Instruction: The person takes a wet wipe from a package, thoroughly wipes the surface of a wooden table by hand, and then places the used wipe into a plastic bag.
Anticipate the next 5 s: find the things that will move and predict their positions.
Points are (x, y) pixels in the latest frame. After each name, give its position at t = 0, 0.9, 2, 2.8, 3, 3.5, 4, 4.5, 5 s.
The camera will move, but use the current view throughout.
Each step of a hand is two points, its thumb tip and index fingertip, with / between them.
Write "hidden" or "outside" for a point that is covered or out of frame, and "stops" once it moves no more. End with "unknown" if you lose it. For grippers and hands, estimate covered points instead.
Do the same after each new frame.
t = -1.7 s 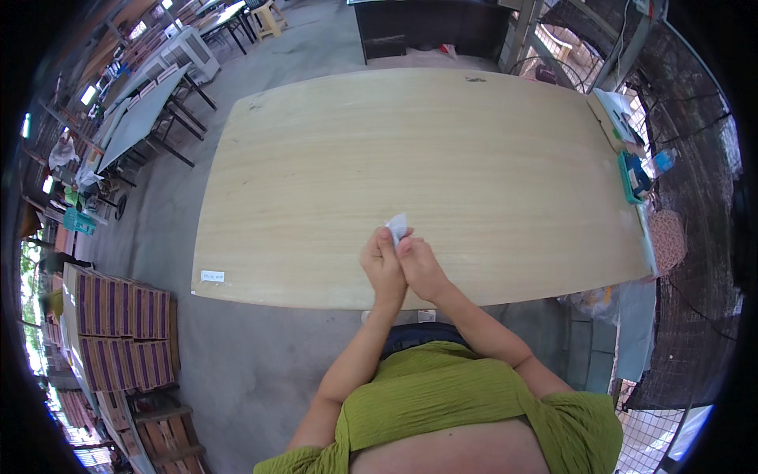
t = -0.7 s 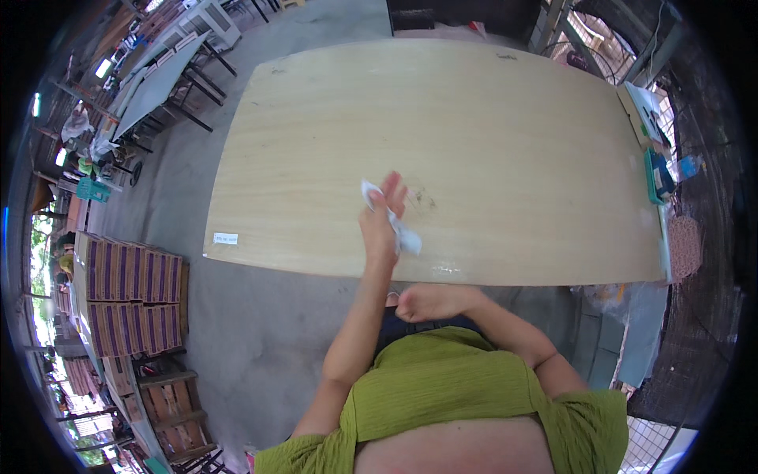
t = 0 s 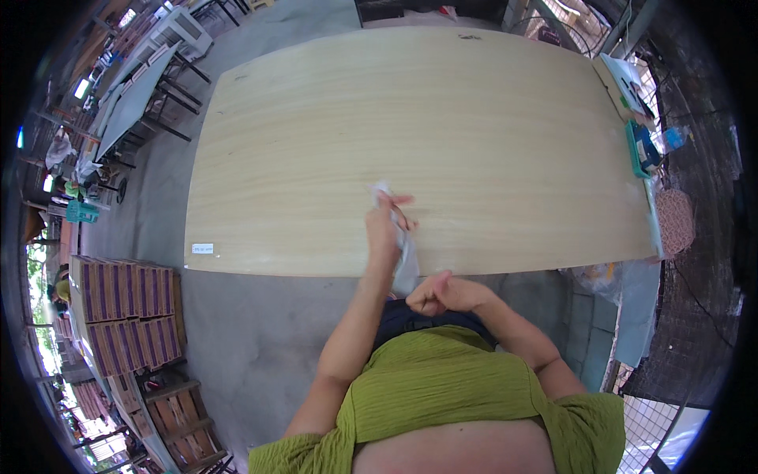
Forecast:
crumpled white wet wipe: (402, 241) (503, 194) (518, 185) stops
left hand: (381, 194)/(404, 191) (476, 143)/(512, 140) (645, 238)/(655, 204) (682, 232)/(691, 230) (678, 230)/(690, 230) (670, 236)/(687, 225) (659, 223)/(674, 213) (662, 227)/(678, 223) (664, 226)/(681, 222)
right hand: (438, 265)/(418, 299) (524, 222)/(501, 216) (678, 266)/(679, 270) (680, 256)/(677, 257) (681, 255)/(679, 257) (692, 224)/(693, 225) (670, 188)/(670, 187) (677, 230)/(682, 222) (678, 231)/(682, 225)

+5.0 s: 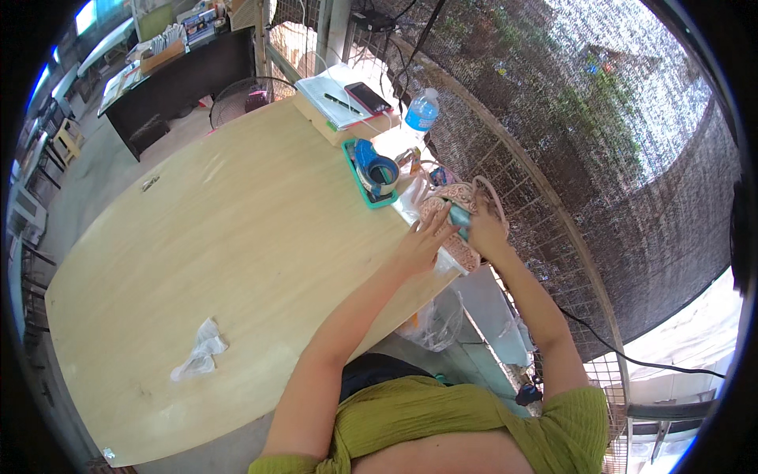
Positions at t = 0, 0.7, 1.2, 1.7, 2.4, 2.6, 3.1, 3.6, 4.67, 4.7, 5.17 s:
light blue wet wipe package: (459, 219) (315, 295) (293, 313) (295, 316) (287, 314) (286, 316) (287, 313) (290, 315) (313, 334) stops
folded white wet wipe: hidden hidden hidden hidden hidden hidden hidden (300, 297) (297, 269) stops
left hand: (432, 249)/(457, 227) (304, 301)/(299, 279) (287, 323)/(288, 307) (289, 308)/(289, 305) (278, 350)/(279, 346) (282, 350)/(280, 344) (288, 347)/(287, 342) (285, 348)/(290, 339) (304, 318)/(301, 309) (304, 316)/(300, 305) (303, 325)/(292, 309)
right hand: (469, 230)/(473, 216) (335, 273)/(340, 247) (295, 289)/(293, 292) (295, 288)/(298, 289) (292, 285)/(298, 284) (295, 286)/(294, 282) (292, 319)/(293, 316) (303, 277)/(300, 281) (340, 254)/(346, 237) (343, 266)/(349, 247) (318, 336)/(330, 304)

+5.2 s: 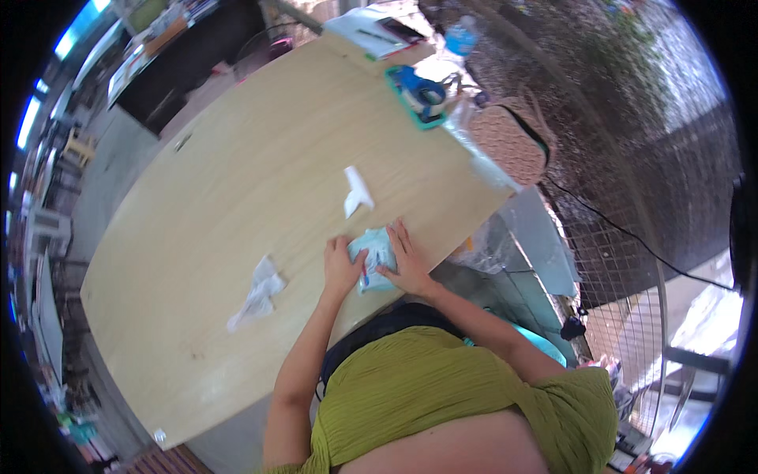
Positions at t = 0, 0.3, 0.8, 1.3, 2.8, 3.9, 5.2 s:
light blue wet wipe package: (374, 257) (494, 190) (486, 159) (534, 133) (524, 120) (513, 128) (517, 135)
left hand: (363, 253)/(350, 237) (437, 237)/(417, 204) (380, 255)/(370, 238) (424, 225)/(419, 200) (361, 246)/(350, 223) (353, 250)/(339, 224) (499, 167)/(507, 163)
right hand: (380, 262)/(391, 227) (496, 195)/(509, 176) (493, 149)/(496, 133) (534, 136)/(538, 118) (516, 134)/(530, 114) (512, 139)/(516, 130) (529, 136)/(535, 133)

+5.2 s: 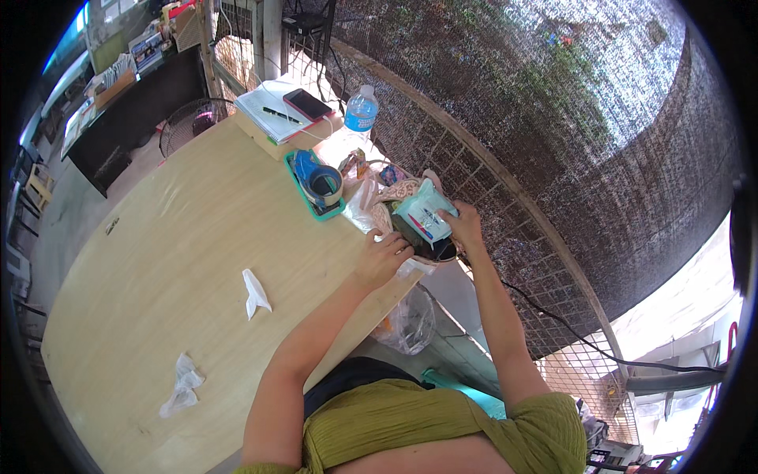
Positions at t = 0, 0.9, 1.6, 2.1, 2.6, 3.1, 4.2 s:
light blue wet wipe package: (426, 212) (437, 208) (432, 215) (438, 213) (422, 216) (425, 228) (441, 190)
left hand: (400, 256)/(409, 251) (404, 254)/(417, 226) (402, 242)/(404, 237) (393, 250)/(406, 223) (402, 235)/(402, 189) (403, 231)/(415, 214) (430, 251)/(435, 217)
right hand: (439, 213)/(448, 206) (447, 216)/(457, 210) (440, 224)/(451, 216) (448, 220)/(456, 210) (430, 231)/(431, 216) (439, 235)/(432, 216) (455, 209)/(456, 196)

